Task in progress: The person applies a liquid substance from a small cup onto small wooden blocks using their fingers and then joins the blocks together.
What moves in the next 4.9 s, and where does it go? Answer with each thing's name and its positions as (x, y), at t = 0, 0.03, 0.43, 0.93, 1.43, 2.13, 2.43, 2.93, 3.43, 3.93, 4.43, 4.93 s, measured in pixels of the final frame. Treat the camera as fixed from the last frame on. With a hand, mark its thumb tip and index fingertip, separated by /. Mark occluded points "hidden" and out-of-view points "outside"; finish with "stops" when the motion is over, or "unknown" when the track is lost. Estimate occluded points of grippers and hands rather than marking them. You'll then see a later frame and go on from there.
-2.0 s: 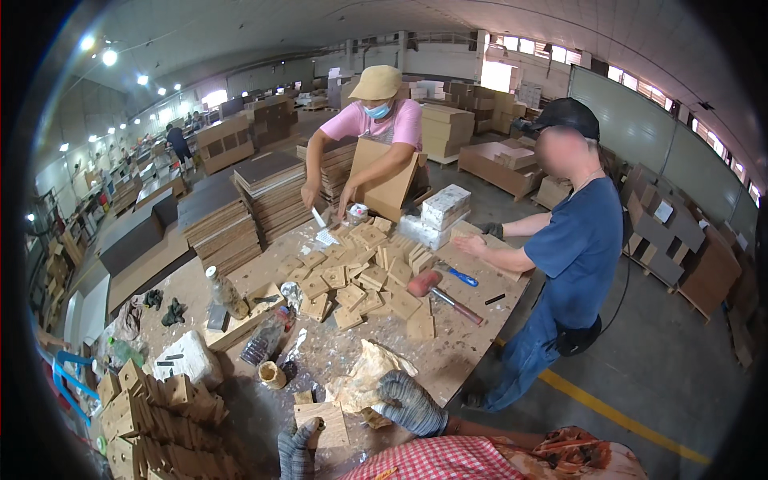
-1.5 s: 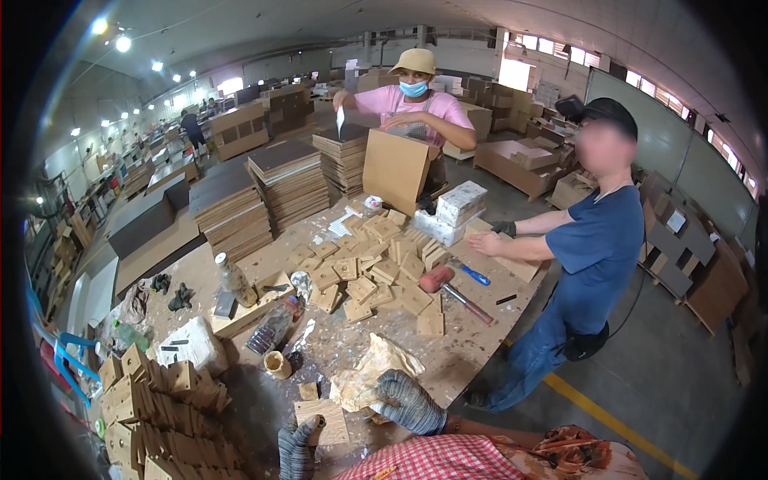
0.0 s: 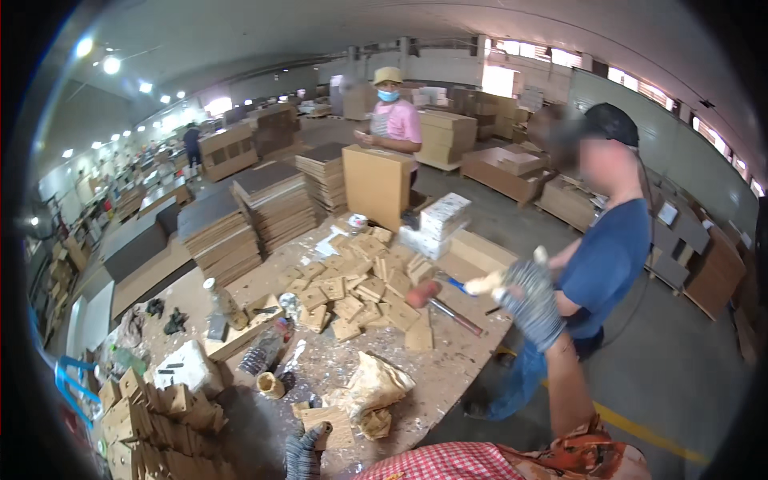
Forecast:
square wooden block with holes: (329, 427) (326, 428) (299, 451) (311, 479) (316, 466) (328, 471) (330, 462) (345, 451) (338, 449) (317, 456) (309, 461) (300, 473)
small putty-coated scraper blade: (480, 286) (466, 297) (427, 344) (379, 395) (337, 434) (437, 419) (477, 408) (534, 385) (447, 310) (477, 348) (389, 433) (354, 448)
left hand: (324, 428)/(324, 418) (321, 429)/(320, 418) (294, 452)/(291, 443) outside/(305, 478) (309, 468)/(309, 462) (319, 472)/(325, 467) (321, 461)/(327, 457) (335, 450)/(338, 443) (329, 448)/(332, 441) (308, 455)/(311, 450) (304, 463)/(304, 452) (294, 476)/(297, 464)
right hand: (511, 284)/(511, 273) (489, 298)/(489, 288) (365, 387)/(360, 380) (337, 426)/(326, 424) (352, 427)/(343, 422) (404, 437)/(401, 425) (566, 336)/(565, 336) (530, 396)/(535, 388) (466, 322)/(471, 311) (465, 364)/(467, 354) (387, 443)/(392, 432) (363, 462)/(357, 451)

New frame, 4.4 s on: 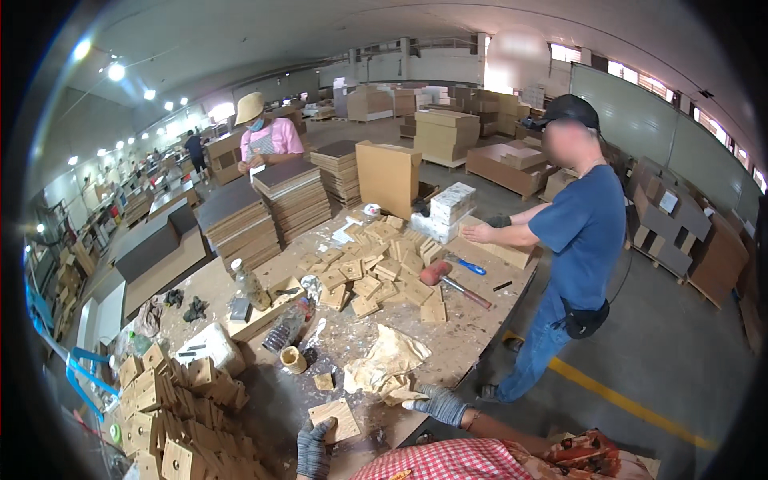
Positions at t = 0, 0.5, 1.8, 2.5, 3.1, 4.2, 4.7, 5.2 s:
square wooden block with holes: (335, 421) (325, 435) (354, 414) (352, 420) (351, 419) (357, 419) stops
small putty-coated scraper blade: (409, 395) (378, 407) (501, 271) (409, 384) (409, 386) (402, 396) (425, 374) (450, 347)
left hand: (330, 423)/(329, 414) (319, 437)/(322, 427) (349, 418)/(351, 411) (350, 424)/(351, 415) (344, 420)/(349, 415) (349, 419)/(353, 417) (354, 417)/(357, 414) (353, 412)/(353, 408)
right hand: (408, 403)/(411, 395) (387, 419)/(380, 411) (505, 281)/(509, 278) (420, 385)/(423, 377) (415, 386)/(419, 377) (415, 394)/(419, 389) (518, 278)/(523, 276) (575, 169)/(578, 168)

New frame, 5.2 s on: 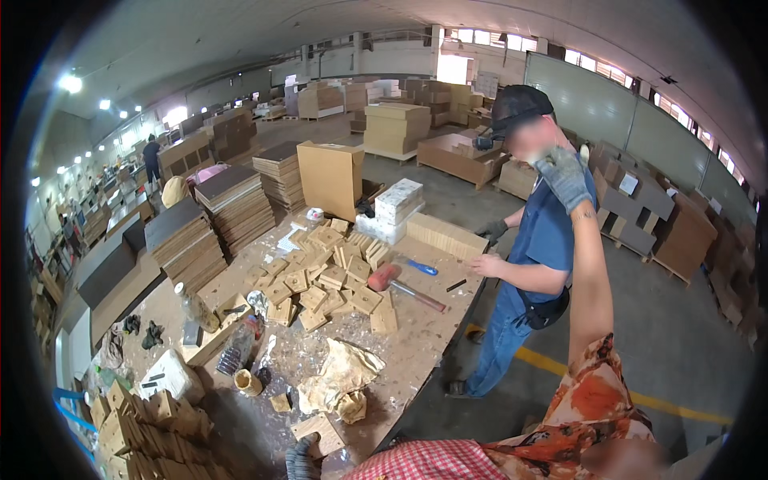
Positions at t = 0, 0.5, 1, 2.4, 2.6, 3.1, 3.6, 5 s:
square wooden block with holes: (318, 436) (321, 434) (331, 443) (310, 465) (311, 459) (317, 456) (315, 452) (284, 451)
small putty-coated scraper blade: (396, 368) (421, 336) (332, 424) hidden hidden hidden hidden hidden
left hand: (311, 435)/(311, 430) (318, 437)/(309, 425) (321, 441)/(325, 438) (300, 465)/(300, 455) (301, 460)/(302, 450) (305, 454)/(308, 445) (303, 454)/(308, 445) (276, 453)/(280, 443)
right hand: (528, 162)/(532, 160) (436, 339)/(433, 333) (354, 424)/(342, 418) (341, 458)/(327, 448) (338, 456)/(330, 449) (336, 452)/(334, 447) (333, 448)/(329, 439) (400, 379)/(390, 393)

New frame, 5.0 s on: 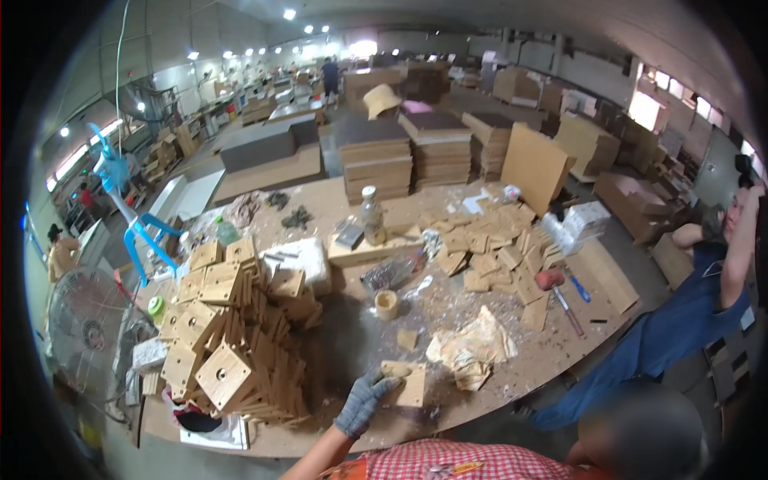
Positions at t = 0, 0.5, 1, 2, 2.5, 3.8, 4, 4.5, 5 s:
square wooden block with holes: (403, 384) (400, 394) (417, 397) (418, 387) (423, 383) (433, 372) (435, 373) (427, 383) (417, 395)
small putty-coated scraper blade: hidden (473, 382) (415, 382) (403, 379) (409, 376) (415, 362) (416, 363) (406, 373) (396, 385)
left hand: (396, 382)/(402, 375) (392, 392)/(401, 384) (414, 399)/(424, 393) (408, 378)/(418, 373) (413, 375)/(423, 372) (423, 355)/(433, 356) (424, 355)/(435, 356) (411, 371)/(423, 369) (402, 383)/(415, 381)
right hand: (591, 365)/(578, 373) (485, 385)/(486, 401) (435, 394)/(428, 371) (430, 396)/(432, 373) (431, 397)/(428, 382) unknown

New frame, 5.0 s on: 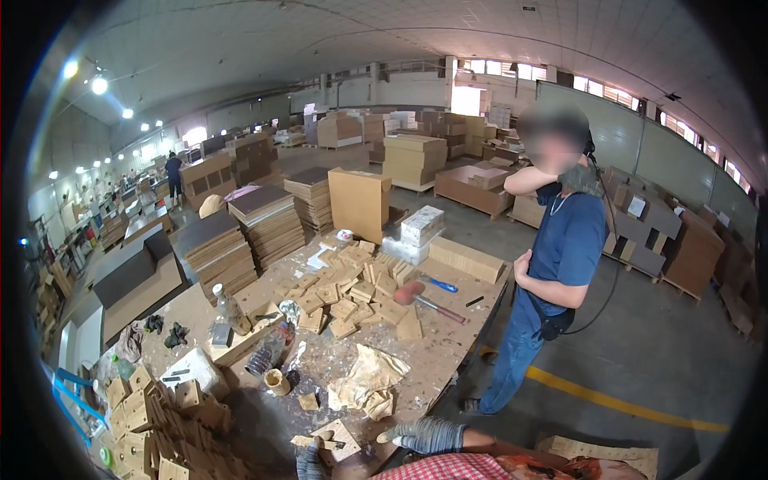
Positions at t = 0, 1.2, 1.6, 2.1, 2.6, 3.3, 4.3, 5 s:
square wooden block with holes: (336, 442) (337, 434) (329, 444) (334, 452) (362, 443) (334, 444) (375, 425) (330, 400)
small putty-coated scraper blade: (313, 442) (316, 434) (310, 447) (314, 455) (339, 443) (316, 448) (357, 416) hidden
left hand: (316, 437)/(327, 431) (317, 432)/(332, 425) (312, 446)/(327, 442) (320, 444)/(333, 439) (343, 435)/(354, 433) (322, 447)/(331, 442) (368, 423)/(372, 423) (323, 408)/(308, 393)
right hand: (395, 442)/(380, 439) (386, 441)/(373, 439) (373, 449)/(365, 448) (367, 454)/(361, 452) (390, 449)/(389, 448) (358, 447)/(354, 441) (376, 423)/(376, 418) (381, 366)/(370, 365)

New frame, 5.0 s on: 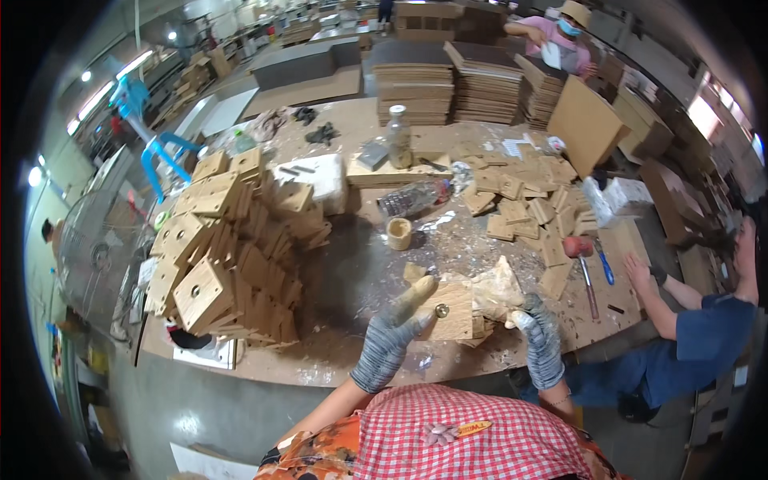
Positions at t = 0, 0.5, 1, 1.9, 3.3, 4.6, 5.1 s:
square wooden block with holes: (446, 311) (424, 320) (429, 324) (438, 327) stops
left hand: (433, 315)/(429, 284) (415, 328)/(394, 283) (419, 332)/(404, 286) (428, 333)/(410, 290) (430, 338)/(409, 292) (427, 330)/(413, 297) (425, 328)/(412, 291)
right hand: (524, 316)/(513, 303) (490, 309)/(495, 292) (493, 309)/(498, 295) (508, 317)/(503, 309) (508, 318)/(501, 316) (497, 330)/(503, 311) (492, 322)/(499, 311)

